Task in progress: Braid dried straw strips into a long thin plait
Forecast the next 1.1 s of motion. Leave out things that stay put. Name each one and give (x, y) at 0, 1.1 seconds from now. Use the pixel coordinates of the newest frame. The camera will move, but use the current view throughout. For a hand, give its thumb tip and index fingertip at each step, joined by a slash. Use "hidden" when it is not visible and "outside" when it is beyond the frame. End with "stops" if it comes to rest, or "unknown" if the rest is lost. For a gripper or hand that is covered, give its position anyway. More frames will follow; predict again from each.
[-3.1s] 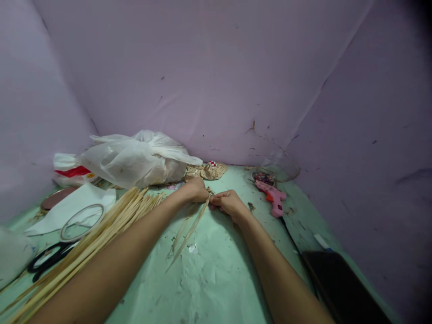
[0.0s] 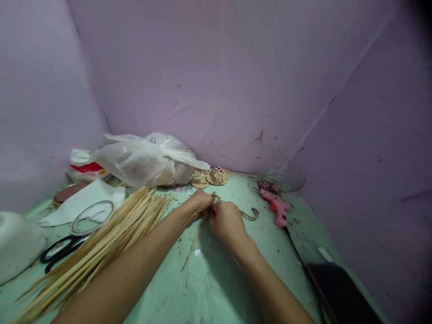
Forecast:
right hand: (215, 215)/(213, 216) (216, 205)/(215, 212)

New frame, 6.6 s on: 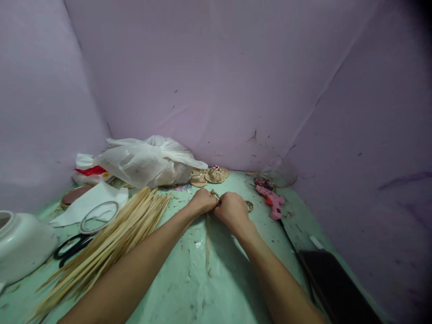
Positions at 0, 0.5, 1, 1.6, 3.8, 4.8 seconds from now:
left hand: (213, 204)/(212, 204) (210, 205)/(207, 203) (209, 207)/(210, 209) (219, 212)/(217, 209) (211, 205)/(208, 206) (225, 228)/(225, 224)
right hand: (222, 207)/(221, 205) (210, 211)/(211, 213) (210, 205)/(213, 208) unknown

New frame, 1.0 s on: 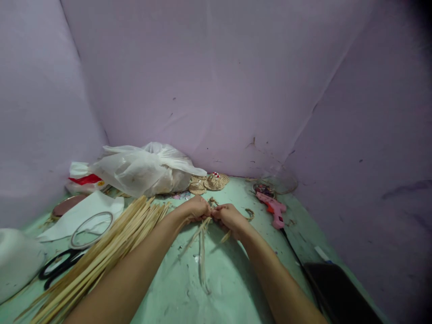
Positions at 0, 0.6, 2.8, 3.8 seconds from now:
left hand: (208, 216)/(209, 218) (219, 222)/(217, 219) (210, 215)/(207, 216) (226, 240)/(226, 235)

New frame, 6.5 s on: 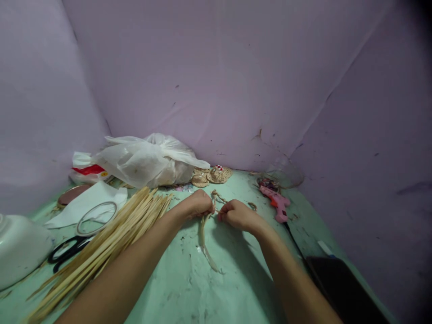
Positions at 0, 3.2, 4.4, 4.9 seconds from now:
right hand: (228, 221)/(223, 225) (228, 199)/(225, 203) (216, 215)/(216, 216) (221, 218)/(216, 218)

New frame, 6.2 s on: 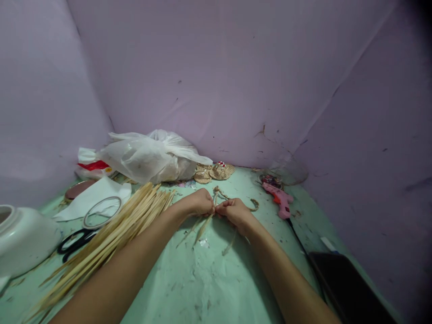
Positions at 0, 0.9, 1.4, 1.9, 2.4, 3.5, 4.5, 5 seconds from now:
left hand: (210, 213)/(212, 216) (213, 201)/(214, 207) (215, 213)/(212, 215) unknown

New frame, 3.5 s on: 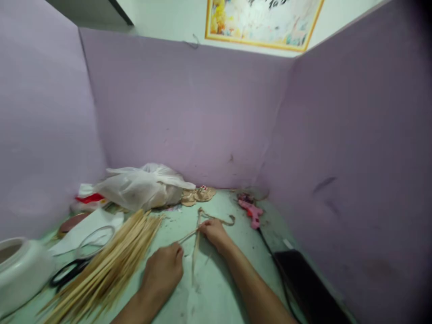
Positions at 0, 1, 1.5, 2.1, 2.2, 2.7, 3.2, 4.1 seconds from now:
left hand: (177, 251)/(177, 259) (185, 259)/(182, 264) (186, 259)/(184, 263) (176, 269)/(179, 272) (175, 264)/(178, 266) (170, 253)/(168, 256) (158, 242)/(156, 244) (170, 224)/(170, 223)
right hand: (197, 230)/(196, 234) (196, 230)/(195, 235) (196, 228)/(195, 235) (197, 228)/(198, 235) (196, 228)/(197, 235) (197, 227)/(197, 236) (202, 220)/(201, 224) (198, 224)/(200, 228)

